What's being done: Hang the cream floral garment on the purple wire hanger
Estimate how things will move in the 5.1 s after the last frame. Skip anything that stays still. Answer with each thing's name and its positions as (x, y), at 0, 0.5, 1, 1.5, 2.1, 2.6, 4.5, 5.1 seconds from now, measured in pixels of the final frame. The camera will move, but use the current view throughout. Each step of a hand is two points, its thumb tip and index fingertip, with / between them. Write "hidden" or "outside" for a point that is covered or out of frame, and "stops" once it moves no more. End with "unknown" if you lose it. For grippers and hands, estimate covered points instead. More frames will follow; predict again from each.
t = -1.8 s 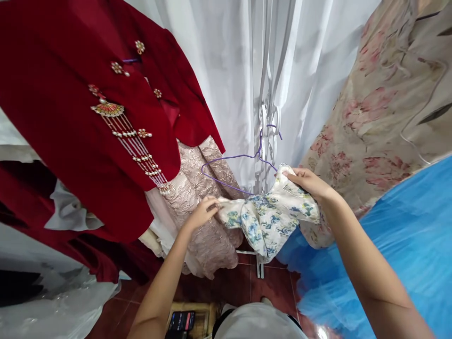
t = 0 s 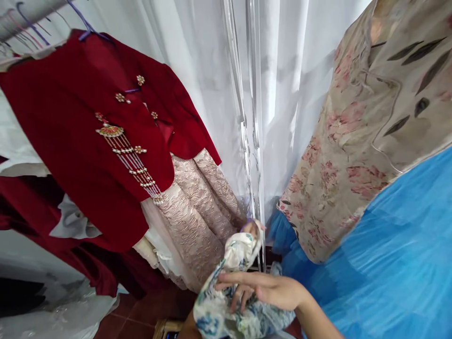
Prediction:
cream garment with blue flowers: (233, 287) (246, 235) (241, 224) (239, 215) (260, 224) (255, 222) (259, 248) (275, 289)
right hand: (258, 298)/(218, 283) (282, 304)/(261, 280) (251, 237)/(254, 237) (246, 233)/(250, 245) (261, 236)/(259, 247) (255, 195)/(251, 201) (251, 244)/(254, 251) (285, 265)/(287, 274)

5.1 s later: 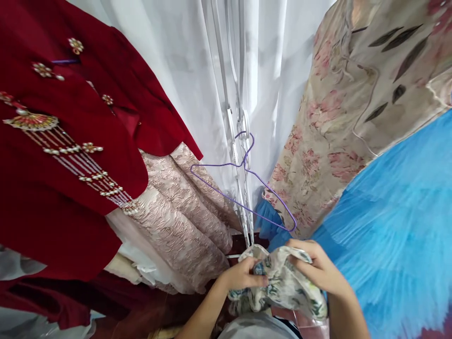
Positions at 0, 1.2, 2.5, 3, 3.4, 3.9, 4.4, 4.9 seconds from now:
cream garment with blue flowers: (277, 281) (247, 217) (229, 295) (231, 240) (232, 235) (233, 226) (241, 221) (251, 228)
purple wire hanger: (244, 184) (248, 174) hidden hidden hidden (240, 173) stops
left hand: (270, 281)/(272, 278) (187, 169)/(193, 161) unknown
right hand: (285, 256)/(288, 265) (277, 184)/(277, 187) outside (259, 276)/(251, 282) (244, 257)/(246, 250) (231, 244)/(237, 258) (245, 217)/(248, 230) (247, 194)/(248, 202)

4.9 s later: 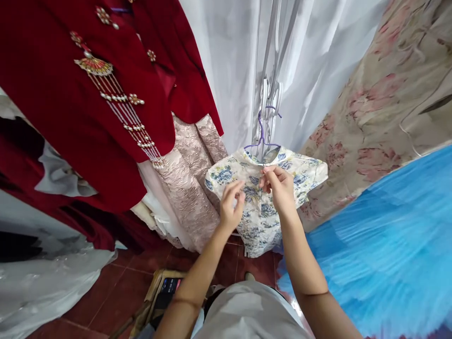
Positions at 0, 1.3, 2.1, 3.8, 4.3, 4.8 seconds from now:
cream garment with blue flowers: (260, 200) (239, 238) (254, 224) (254, 217) (246, 205) (241, 195)
left hand: (243, 194)/(246, 184) (250, 206)/(253, 208) (219, 208)/(217, 211) unknown
right hand: (264, 168)/(262, 176) (236, 219)/(243, 229) (277, 164)/(279, 174) (246, 297)/(234, 240) (256, 242)/(250, 234) (243, 205)/(245, 217)

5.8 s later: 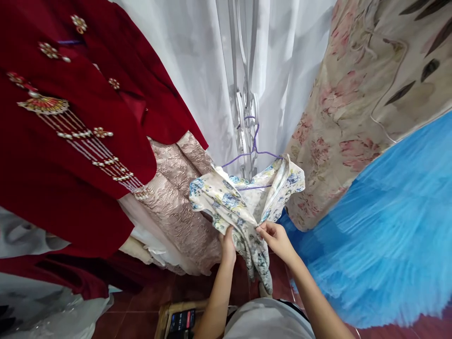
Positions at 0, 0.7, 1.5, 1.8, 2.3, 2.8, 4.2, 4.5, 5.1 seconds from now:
cream garment with blue flowers: (247, 215) (256, 205) (249, 209) (251, 214) (252, 203) (231, 210) (274, 241) (265, 225) (268, 206)
left hand: (232, 226)/(228, 221) (263, 233)/(265, 234) (241, 211)/(244, 208) (250, 169)/(254, 165) (231, 153)/(234, 156) unknown
right hand: (257, 228)/(261, 237) (262, 215)/(269, 229) (256, 163)/(253, 173) (258, 168)/(256, 177) (247, 191)/(249, 197) (242, 215)/(241, 218) (318, 217)/(318, 219) (307, 208)/(304, 208) (295, 155)/(293, 155)

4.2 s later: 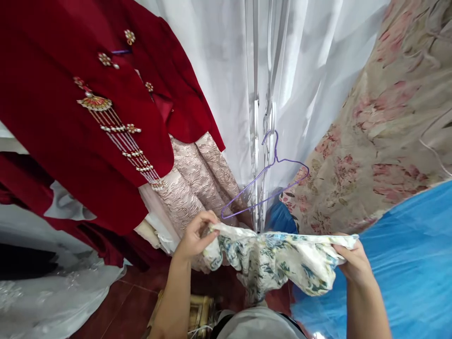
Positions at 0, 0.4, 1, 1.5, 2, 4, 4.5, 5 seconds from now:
cream garment with blue flowers: (272, 261) (267, 241) (273, 221) (257, 227) (257, 231) (294, 256) (251, 238) (252, 217)
purple wire hanger: (270, 181) (270, 181) (270, 181) (277, 177) (278, 180) (322, 196) (279, 182) (251, 173)
left hand: (218, 231)/(215, 226) (232, 202)/(236, 201) (253, 208)/(247, 211) (246, 185)/(243, 191) (255, 168)/(256, 170) (293, 185)/(295, 184) unknown
right hand: (329, 246)/(330, 248) (318, 233)/(315, 232) (313, 170)/(311, 170) (300, 199)/(297, 199) (326, 214)/(322, 218) unknown

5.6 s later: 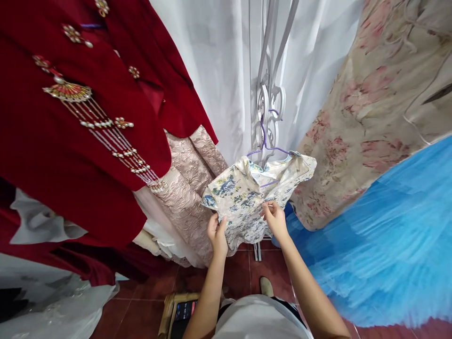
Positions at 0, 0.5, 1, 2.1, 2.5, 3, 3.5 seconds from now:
cream garment with blue flowers: (251, 200) (259, 202) (273, 208) (259, 194) (254, 204) (284, 258) (313, 220)
left hand: (225, 216)/(222, 212) (255, 224)/(255, 218) (269, 229)/(268, 236) (234, 149)/(238, 153) (193, 173)/(198, 179) (285, 230)/(288, 230) (277, 236)/(267, 244)
right hand: (263, 203)/(264, 208) (266, 216)/(269, 227) (271, 181)/(269, 193) (256, 198)/(263, 210) (252, 218)/(255, 224) (278, 239)/(288, 250) (324, 163)/(326, 165)

